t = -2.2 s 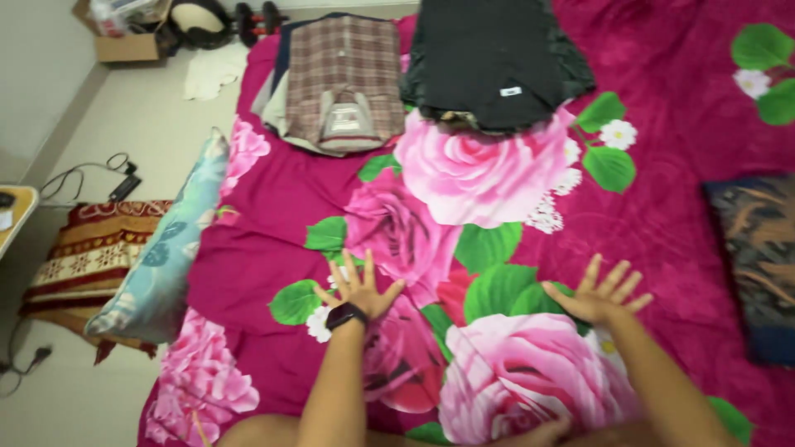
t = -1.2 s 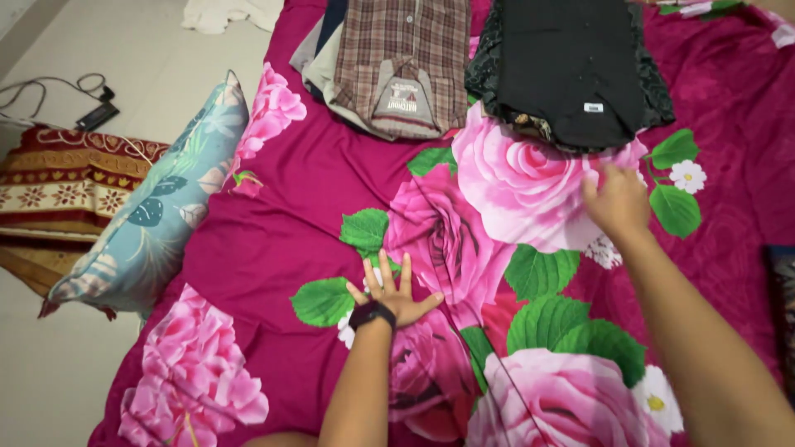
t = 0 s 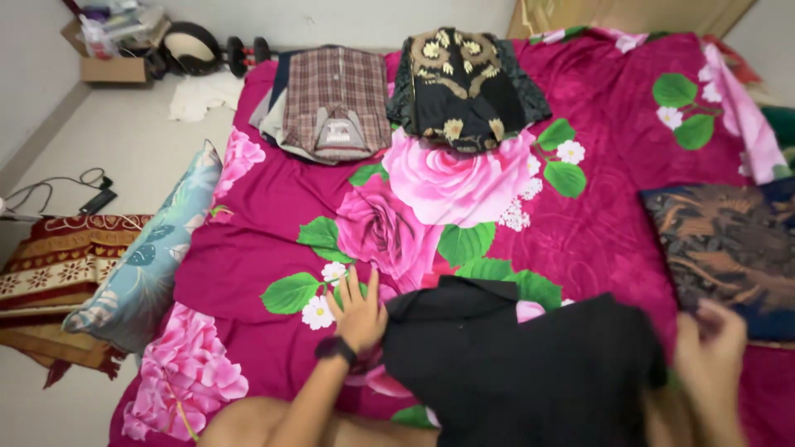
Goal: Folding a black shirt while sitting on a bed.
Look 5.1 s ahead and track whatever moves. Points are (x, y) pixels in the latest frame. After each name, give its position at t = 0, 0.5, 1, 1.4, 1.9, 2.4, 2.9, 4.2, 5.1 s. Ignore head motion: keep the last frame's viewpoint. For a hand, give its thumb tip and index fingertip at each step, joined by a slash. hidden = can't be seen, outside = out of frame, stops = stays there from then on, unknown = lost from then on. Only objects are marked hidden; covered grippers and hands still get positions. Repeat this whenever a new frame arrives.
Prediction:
black shirt: (528, 370) (532, 373) (501, 386) (469, 363) (469, 366) (464, 368) (471, 372) outside (470, 277)
left hand: (383, 307)/(369, 270) (398, 336)/(405, 326) (267, 309)/(276, 305) (358, 354)/(352, 309) (354, 328)/(352, 317) (334, 317)/(332, 312) (199, 318)/(197, 312) (207, 435)/(207, 427) (348, 281)/(334, 267)
right hand: (679, 313)/(690, 309) outside/(533, 411) (681, 348)/(681, 341) (565, 350)/(599, 320) (549, 361)/(580, 319) (582, 340)/(590, 334) (732, 378)/(761, 365) outside (591, 317)/(620, 297)

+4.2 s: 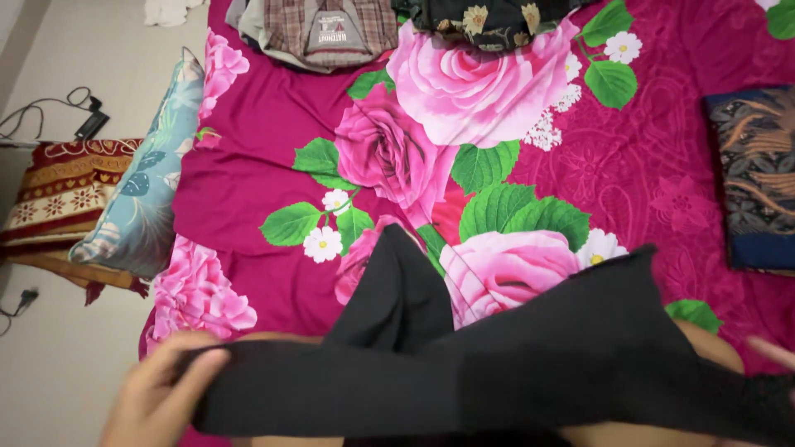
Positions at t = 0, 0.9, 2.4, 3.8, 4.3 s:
black shirt: (497, 372) (488, 195) (464, 202) (474, 197) (475, 187)
left hand: (213, 365)/(212, 358) (351, 204)/(337, 189) (252, 220)/(257, 216) (265, 216)/(248, 205) (317, 229)/(271, 210)
right hand: (784, 414)/(755, 397) (624, 235)/(662, 212) (497, 352)/(496, 314) (509, 321)/(505, 311) (464, 331)/(486, 310)

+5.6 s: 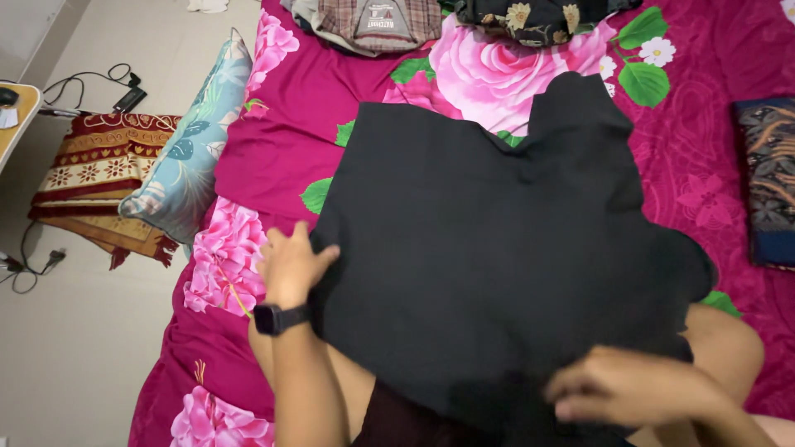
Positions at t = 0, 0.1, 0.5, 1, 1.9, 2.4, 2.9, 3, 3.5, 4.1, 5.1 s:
black shirt: (497, 267) (494, 258) (492, 242) (495, 222) (490, 193) (503, 175) (499, 196) (495, 200) (494, 211) (487, 219) (488, 194)
left hand: (335, 252)/(302, 227) (336, 215)/(305, 195) (356, 174)/(339, 163) (354, 140)/(350, 139) (359, 84)/(355, 69) (427, 97)/(423, 75) (364, 145)/(343, 118) (329, 157)/(304, 135) (338, 185)/(317, 179) (313, 182)/(295, 175) (335, 139)/(308, 118)
right hand: (560, 403)/(550, 396) (561, 321)/(548, 306) (603, 194)/(625, 174) (608, 161)/(625, 152) (600, 91)/(608, 86) (550, 95)/(570, 67) (589, 150)/(606, 124) (614, 161)/(633, 135) (643, 211)/(687, 213) (640, 225)/(673, 226) (598, 152)/(623, 128)

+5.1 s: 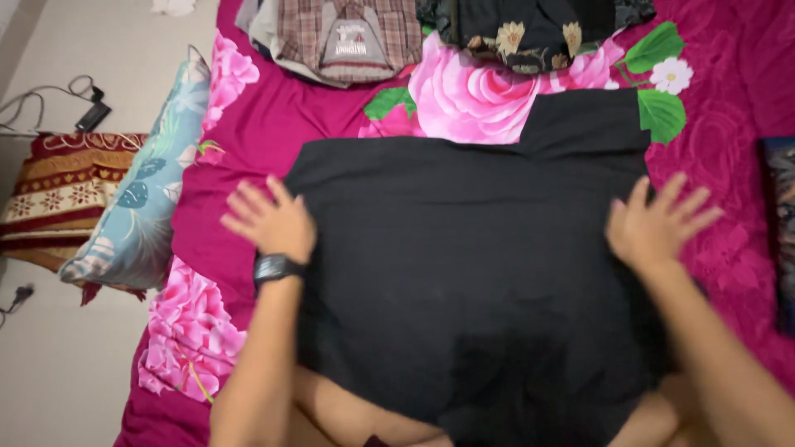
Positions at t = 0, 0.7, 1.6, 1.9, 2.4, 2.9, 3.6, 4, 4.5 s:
left hand: (301, 198)/(268, 177) (353, 150)/(322, 122) (460, 276)/(455, 238) (337, 255)/(316, 227) (433, 306)/(426, 262) (344, 305)/(300, 255) (362, 314)/(318, 258) (343, 280)/(313, 253) (369, 222)/(342, 191)
right hand: (615, 207)/(647, 179) (597, 164)/(645, 144) (469, 279)/(484, 231) (599, 268)/(627, 232) (486, 305)/(504, 255) (575, 317)/(628, 267) (574, 313)/(624, 266) (572, 312)/(616, 267) (556, 254)/(584, 215)

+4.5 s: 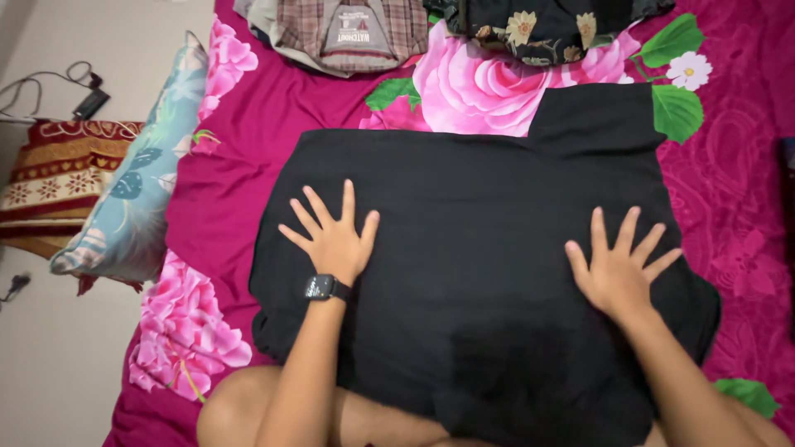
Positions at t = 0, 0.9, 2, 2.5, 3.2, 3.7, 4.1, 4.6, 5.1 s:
black shirt: (482, 267) (508, 297) (473, 314) (472, 319) (493, 320) (495, 324) (493, 330) (488, 324) (485, 325)
left hand: (377, 216)/(350, 183) (329, 191)/(331, 182) (577, 244)/(546, 247) (554, 248)/(545, 219) (444, 243)/(440, 226) (310, 240)/(282, 247) (302, 243)/(274, 228) (300, 228)/(292, 207) (300, 222)/(296, 210)
right hand: (567, 252)/(597, 213) (705, 206)/(701, 201) (671, 244)/(656, 241) (654, 239)/(663, 247) (662, 236)/(691, 236) (662, 252)/(682, 257) (668, 254)/(689, 250) (673, 256)/(688, 255) (661, 254)/(685, 246)

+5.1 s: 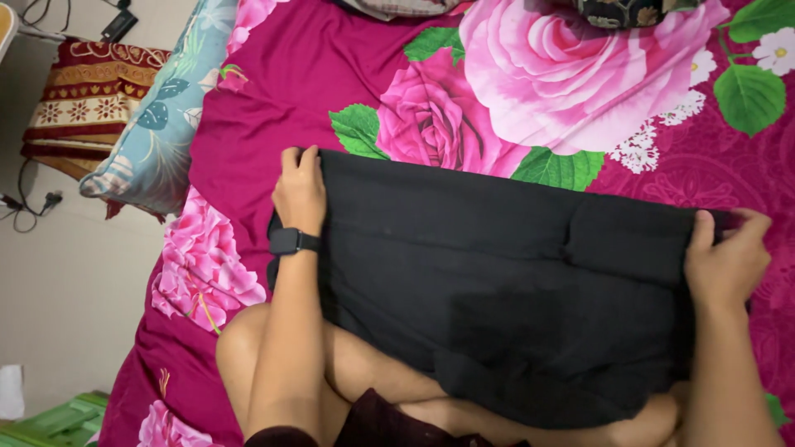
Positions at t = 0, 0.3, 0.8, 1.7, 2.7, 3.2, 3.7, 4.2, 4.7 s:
left hand: (317, 161)/(314, 147) (422, 196)/(423, 160) (379, 192)/(368, 152) (405, 192)/(390, 150) (366, 179)/(338, 143) (367, 172)/(335, 140) (561, 230)/(577, 191) (554, 227)/(572, 189) (554, 227)/(572, 190)
right hand: (706, 232)/(737, 226) (638, 212)/(662, 189) (608, 221)/(632, 183) (609, 217)/(635, 181) (604, 219)/(628, 188) stops

